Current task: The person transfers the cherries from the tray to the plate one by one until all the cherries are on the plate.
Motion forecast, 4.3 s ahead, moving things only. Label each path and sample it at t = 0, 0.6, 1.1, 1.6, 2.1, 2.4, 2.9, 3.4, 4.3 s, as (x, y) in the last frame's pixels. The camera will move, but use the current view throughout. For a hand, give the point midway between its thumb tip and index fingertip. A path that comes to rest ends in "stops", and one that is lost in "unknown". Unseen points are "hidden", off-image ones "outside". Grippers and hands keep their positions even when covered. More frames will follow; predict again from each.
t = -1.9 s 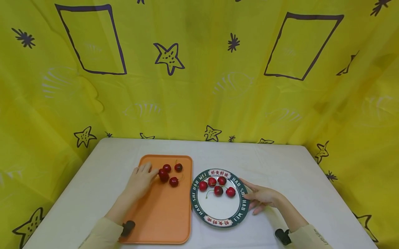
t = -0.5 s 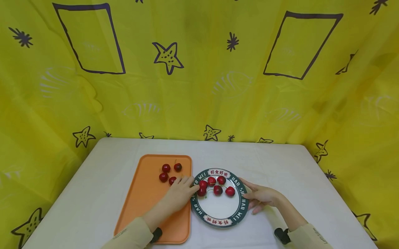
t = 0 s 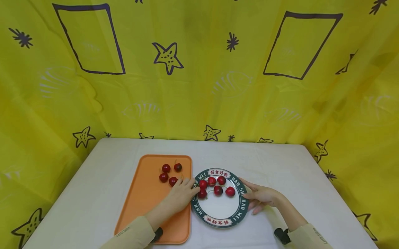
red cherry: (163, 178) (163, 178) (163, 178) (163, 178) (163, 178) (163, 178) (164, 176) (165, 173) (197, 177)
left hand: (199, 192) (200, 192) (199, 191) (181, 180) (162, 171) (162, 172) (159, 174) (160, 172) (191, 179)

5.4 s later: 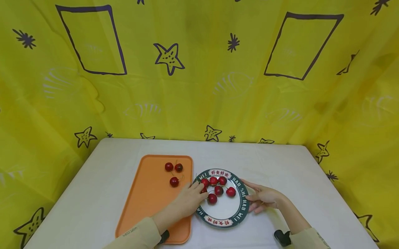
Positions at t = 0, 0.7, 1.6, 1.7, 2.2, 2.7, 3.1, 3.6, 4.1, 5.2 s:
red cherry: (169, 167) (169, 167) (169, 167) (169, 167) (172, 166) (170, 167) (167, 167) (167, 163) (184, 156) (223, 192)
left hand: (209, 199) (205, 194) (171, 169) (172, 169) (173, 171) (168, 171) (166, 174) (168, 169) (180, 166) (218, 200)

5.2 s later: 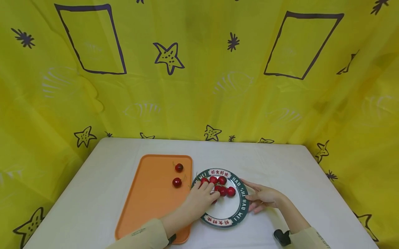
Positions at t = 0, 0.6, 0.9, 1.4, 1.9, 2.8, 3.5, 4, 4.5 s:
red cherry: (223, 192) (222, 200) stops
red cherry: (177, 183) (177, 183) (177, 183) (177, 183) (177, 182) (177, 182) (179, 179) (191, 177) (202, 188)
left hand: (217, 200) (216, 205) (215, 205) (213, 195) (190, 176) (176, 179) (176, 178) (187, 178) (198, 187)

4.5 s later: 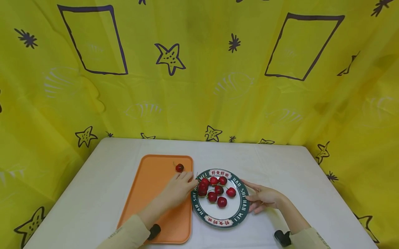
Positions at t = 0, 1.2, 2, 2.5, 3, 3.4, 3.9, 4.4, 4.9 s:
red cherry: (203, 188) (206, 204) stops
red cherry: (180, 168) (180, 168) (180, 168) (180, 168) (180, 168) (179, 168) (179, 166) (187, 163) (208, 169)
left hand: (199, 187) (204, 201) (184, 173) (178, 167) (177, 168) (174, 171) (176, 170) (184, 167) (201, 174)

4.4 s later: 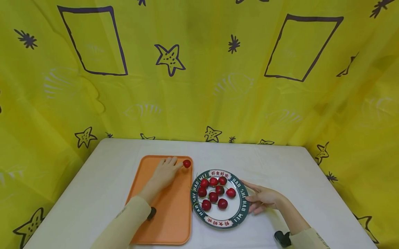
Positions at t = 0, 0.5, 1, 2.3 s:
red cherry: (186, 163) (208, 170) (229, 187) (232, 208)
left hand: (184, 168) (201, 175) (223, 193) (227, 216)

